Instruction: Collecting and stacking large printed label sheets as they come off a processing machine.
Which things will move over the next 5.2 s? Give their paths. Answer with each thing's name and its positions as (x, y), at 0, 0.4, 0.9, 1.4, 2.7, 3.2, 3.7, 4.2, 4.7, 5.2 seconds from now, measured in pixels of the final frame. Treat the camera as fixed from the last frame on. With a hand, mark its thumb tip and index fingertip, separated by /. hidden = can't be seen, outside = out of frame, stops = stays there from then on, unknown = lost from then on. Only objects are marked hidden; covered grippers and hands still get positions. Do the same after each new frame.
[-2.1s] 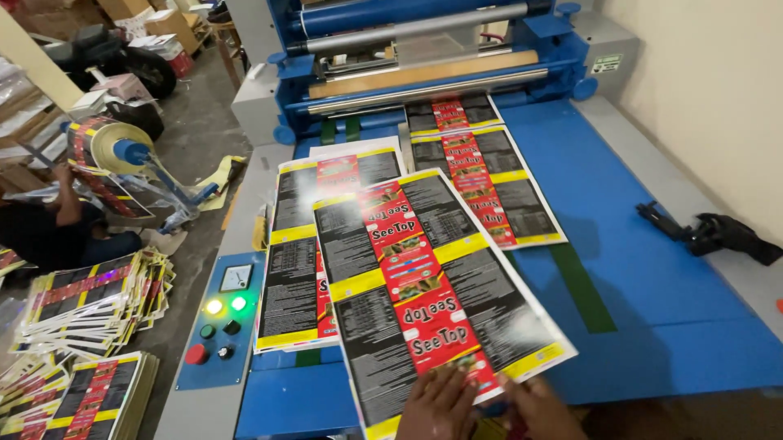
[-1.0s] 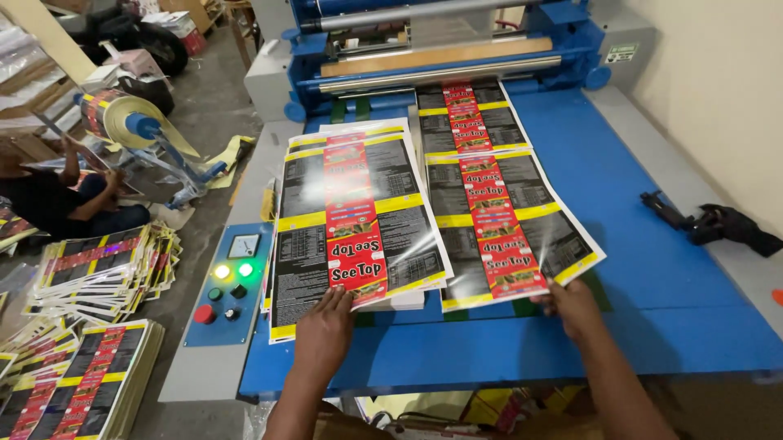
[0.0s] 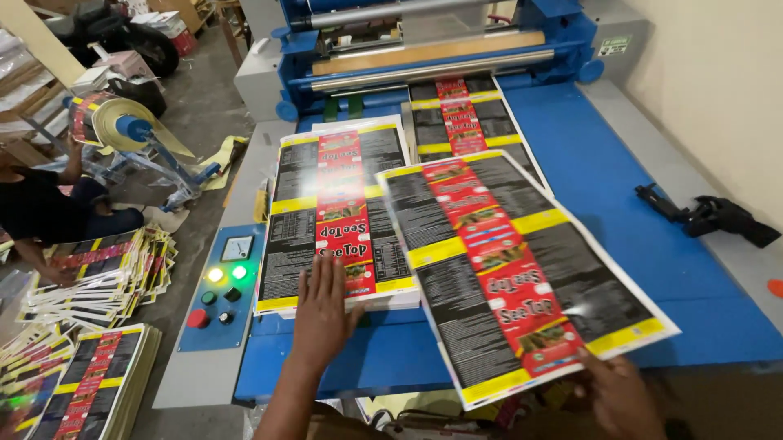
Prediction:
red and black label sheet: (489, 238) (515, 271) (483, 212) (448, 101) (448, 101) (448, 101) hidden hidden hidden hidden
red and black label sheet: (343, 202) (341, 209) (341, 217) (384, 238) (481, 207) (442, 102) stops
red and black label sheet: hidden hidden hidden (281, 217) (340, 214) (390, 218) (511, 243) (493, 234) (437, 116) (437, 116)
red and black label sheet: hidden hidden hidden hidden hidden (293, 220) (337, 205) (339, 209) (336, 210) (432, 242)
left hand: (364, 302)/(345, 267) (348, 309)/(344, 295) (348, 314)/(347, 304) (443, 366)/(444, 338) (342, 319)/(343, 301) (429, 363)/(435, 331) (364, 324)/(348, 290) (345, 316)/(343, 307) (344, 317)/(343, 301) (433, 358)/(427, 336)
right hand: (579, 353)/(574, 349) (598, 377)/(592, 374) (531, 274)/(527, 275) (489, 349)/(482, 333) (538, 272)/(534, 278) (496, 348)/(489, 340) (605, 371)/(603, 364) (559, 329)/(554, 334) (540, 316)/(538, 308) (539, 342)/(536, 337)

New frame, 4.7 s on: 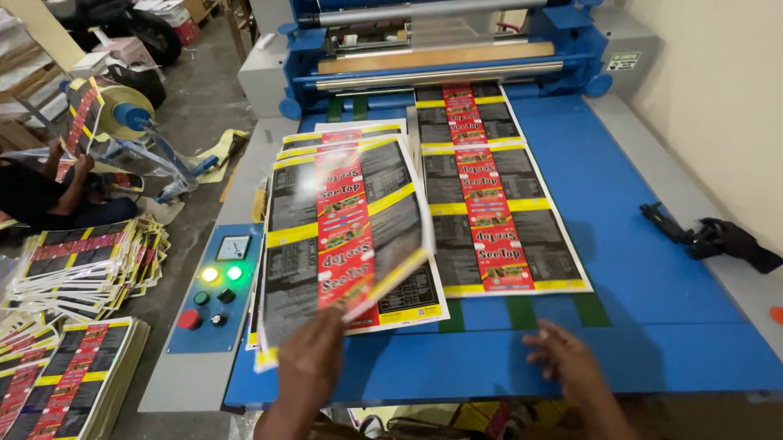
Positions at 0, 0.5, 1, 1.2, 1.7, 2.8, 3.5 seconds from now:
red and black label sheet: (344, 220) (439, 256) (533, 290) (522, 287) (490, 219) (474, 134) (474, 134)
red and black label sheet: (410, 297) (410, 297) (337, 212) (336, 217) (337, 216) (518, 263) (492, 261)
left hand: (345, 328)/(344, 311) (434, 374)/(429, 351) (332, 316)/(335, 304) (336, 318)/(337, 317) (345, 323)/(342, 314) (371, 349)/(368, 318) (344, 312)/(347, 297)
right hand: (542, 332)/(540, 324) (541, 359)/(537, 354) (625, 404)/(624, 402) (604, 397)/(601, 396) (547, 290)/(540, 293) (604, 384)/(610, 368) (567, 352)/(565, 356)

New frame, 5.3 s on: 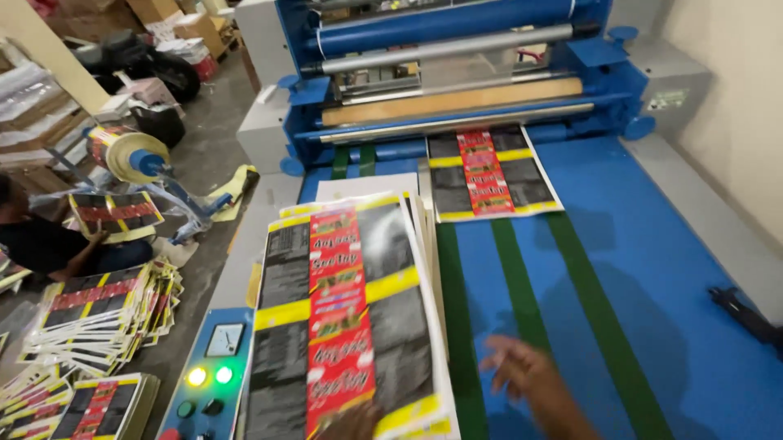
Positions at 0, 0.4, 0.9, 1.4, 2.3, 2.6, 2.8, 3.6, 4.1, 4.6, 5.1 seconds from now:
red and black label sheet: (338, 302) (529, 307) (520, 239) (509, 181) (509, 181) (509, 181) (509, 181) hidden hidden hidden hidden
red and black label sheet: hidden (351, 304) (348, 308) (362, 302) (523, 278) (514, 241) (521, 241) (521, 241) (521, 241) (521, 241) hidden
red and black label sheet: hidden hidden hidden hidden (354, 332) (352, 318) (351, 335) (550, 337) (517, 263) stops
red and black label sheet: hidden hidden hidden hidden hidden hidden hidden (349, 312) (351, 308) (426, 348) (556, 352)
red and black label sheet: hidden hidden hidden hidden hidden hidden hidden hidden hidden (304, 314) (347, 310)
left hand: outside/(392, 418) outside/(447, 400) outside/(358, 425) outside/(377, 438) outside/(367, 422) (355, 439)/(363, 417) (356, 439)/(358, 417) outside/(361, 418) outside/(359, 420) outside outside/(352, 421)
right hand: (499, 350)/(493, 341) (587, 390)/(576, 387) (563, 302)/(558, 295) (526, 331)/(522, 317) (570, 338)/(565, 333) (553, 282)/(547, 283) (548, 329)/(547, 320) (638, 427)/(635, 430) (571, 327)/(569, 325) outside outside

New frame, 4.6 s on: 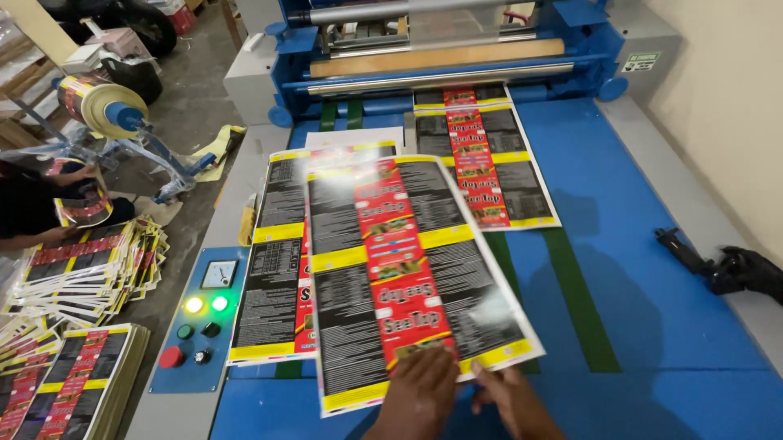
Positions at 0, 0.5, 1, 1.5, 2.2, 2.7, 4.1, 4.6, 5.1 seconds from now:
red and black label sheet: (393, 248) (508, 268) (486, 218) (466, 133) (466, 133) (466, 133) hidden hidden hidden
red and black label sheet: (284, 238) (324, 236) (330, 237) (387, 262) (521, 302) (490, 235) (465, 138) (465, 138) hidden
red and black label sheet: hidden hidden hidden (277, 245) (328, 246) (336, 250) (499, 282) (493, 249) (493, 249)
red and black label sheet: hidden hidden hidden hidden hidden hidden (336, 246) (340, 273) (479, 303)
left hand: (452, 394)/(454, 364) (349, 370)/(330, 333) (329, 363)/(336, 343) (437, 399)/(441, 369) (328, 371)/(334, 346) (330, 367)/(336, 348) (337, 364)/(341, 348) (362, 400)/(369, 376) (403, 386)/(401, 358)
right hand: (474, 373)/(462, 365) (600, 381)/(595, 376) (540, 295)/(536, 294) (495, 386)/(482, 368) (630, 433)/(628, 423) (546, 311)/(543, 310) (577, 376)/(576, 373) (544, 379)/(544, 361) (586, 423)/(583, 410)

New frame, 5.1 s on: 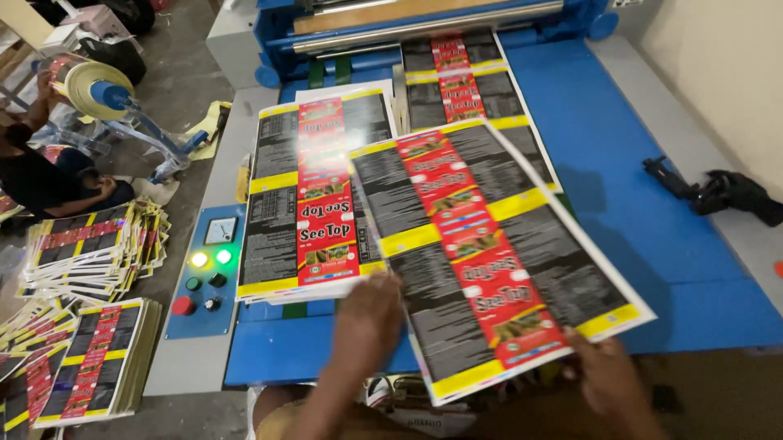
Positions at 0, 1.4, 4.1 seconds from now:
red and black label sheet: (466, 225) (481, 161) hidden
red and black label sheet: (323, 180) (363, 210) (449, 94)
red and black label sheet: hidden (260, 196) (501, 249)
left hand: (399, 302)/(396, 278) (417, 338)/(422, 313) (316, 298)/(317, 282)
right hand: (568, 331)/(566, 322) (493, 327)/(488, 307) (593, 352)/(588, 346)

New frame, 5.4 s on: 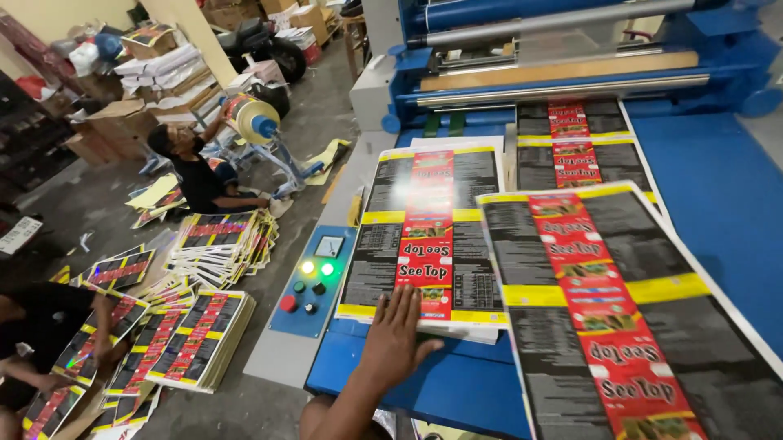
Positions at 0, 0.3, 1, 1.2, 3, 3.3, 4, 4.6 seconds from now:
red and black label sheet: hidden hidden (620, 283) (590, 134) (590, 134) (590, 134) hidden hidden
red and black label sheet: (427, 219) (436, 232) (462, 254) (463, 256) (620, 249) stops
red and black label sheet: hidden hidden hidden hidden (447, 252) (516, 277) (571, 284) (607, 288)
red and black label sheet: hidden hidden hidden hidden hidden (405, 224) (430, 234) (444, 250)
left hand: (436, 337)/(419, 297) (406, 334)/(411, 317) (426, 352)/(432, 335) (443, 375)/(453, 354) (426, 363)/(434, 347) (531, 432)/(532, 401) (407, 335)/(409, 321) (428, 351)/(428, 342)

